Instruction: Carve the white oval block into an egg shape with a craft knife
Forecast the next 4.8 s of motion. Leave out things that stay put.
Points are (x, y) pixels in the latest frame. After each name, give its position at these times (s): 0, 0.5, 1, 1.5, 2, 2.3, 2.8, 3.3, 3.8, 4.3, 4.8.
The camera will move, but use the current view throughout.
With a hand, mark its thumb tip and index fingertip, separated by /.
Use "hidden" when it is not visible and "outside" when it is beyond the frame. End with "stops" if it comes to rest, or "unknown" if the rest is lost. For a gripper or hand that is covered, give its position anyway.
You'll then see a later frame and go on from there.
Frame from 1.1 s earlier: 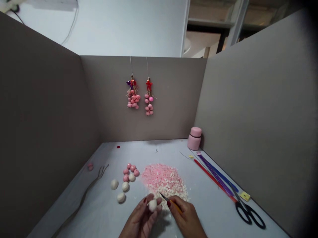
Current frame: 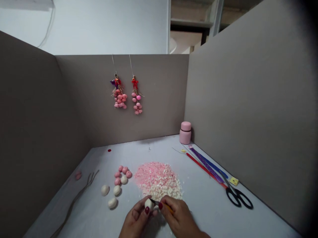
white oval block: (149, 204) (151, 208) (151, 211) (150, 206) (149, 207) (150, 209) (151, 208) (152, 213) (149, 206) (150, 206) (152, 208)
yellow-handled craft knife: (167, 208) (166, 211) (172, 201) (166, 213) (167, 209) (168, 209) (168, 212) (173, 200) (166, 213) (166, 212) (173, 200)
left hand: (149, 208)/(151, 198) (151, 211)/(152, 205) (152, 211)/(153, 205) (152, 212)/(151, 201) (151, 209)/(152, 203) (153, 210)/(153, 205) (153, 211)/(153, 206) (154, 213)/(154, 207) (152, 209)/(152, 202) (150, 209)/(152, 202) (154, 211)/(152, 204)
right hand: (159, 202)/(162, 215) (159, 209)/(165, 220) (164, 197)/(170, 209) (158, 214)/(165, 222) (161, 205)/(166, 215) (160, 206)/(166, 217) (161, 210)/(168, 221) (163, 197)/(170, 210) (158, 212)/(166, 224) (159, 210)/(165, 223) (163, 196)/(171, 210)

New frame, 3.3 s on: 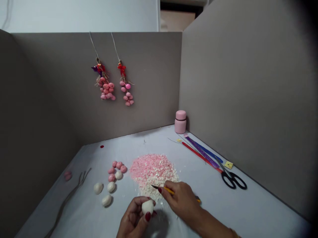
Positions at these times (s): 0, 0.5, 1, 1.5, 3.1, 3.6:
white oval block: (148, 208) (145, 200) (145, 200) (147, 203) (148, 207) (147, 204)
yellow-handled craft knife: (170, 191) (163, 205) (163, 204) (170, 191) (168, 193) (164, 204)
right hand: (160, 189)/(167, 201) (155, 205)/(163, 216) (156, 204)/(163, 215) (160, 188)/(168, 201) (159, 190)/(166, 204) (156, 202)/(164, 215)

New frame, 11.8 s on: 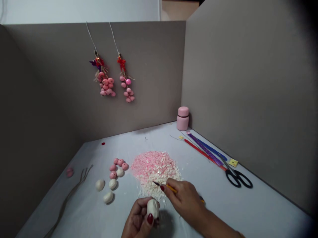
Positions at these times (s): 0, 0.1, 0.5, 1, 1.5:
yellow-handled craft knife: (172, 189) (170, 194) (166, 205) (166, 204) (171, 194)
right hand: (161, 188)/(168, 201) (161, 189)/(169, 203) (158, 205)/(166, 216) (158, 205)/(164, 215) (161, 189)/(167, 202)

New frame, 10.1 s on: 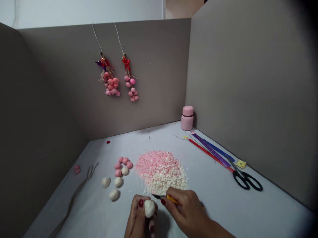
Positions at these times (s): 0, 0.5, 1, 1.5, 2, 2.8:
yellow-handled craft knife: (172, 199) (167, 210) (172, 198) (168, 207) (172, 197) (169, 207)
right hand: (162, 196)/(171, 211) (158, 212)/(165, 221) (162, 193)/(170, 206) (160, 207)/(168, 218) (163, 196)/(172, 210) (159, 206)/(167, 217)

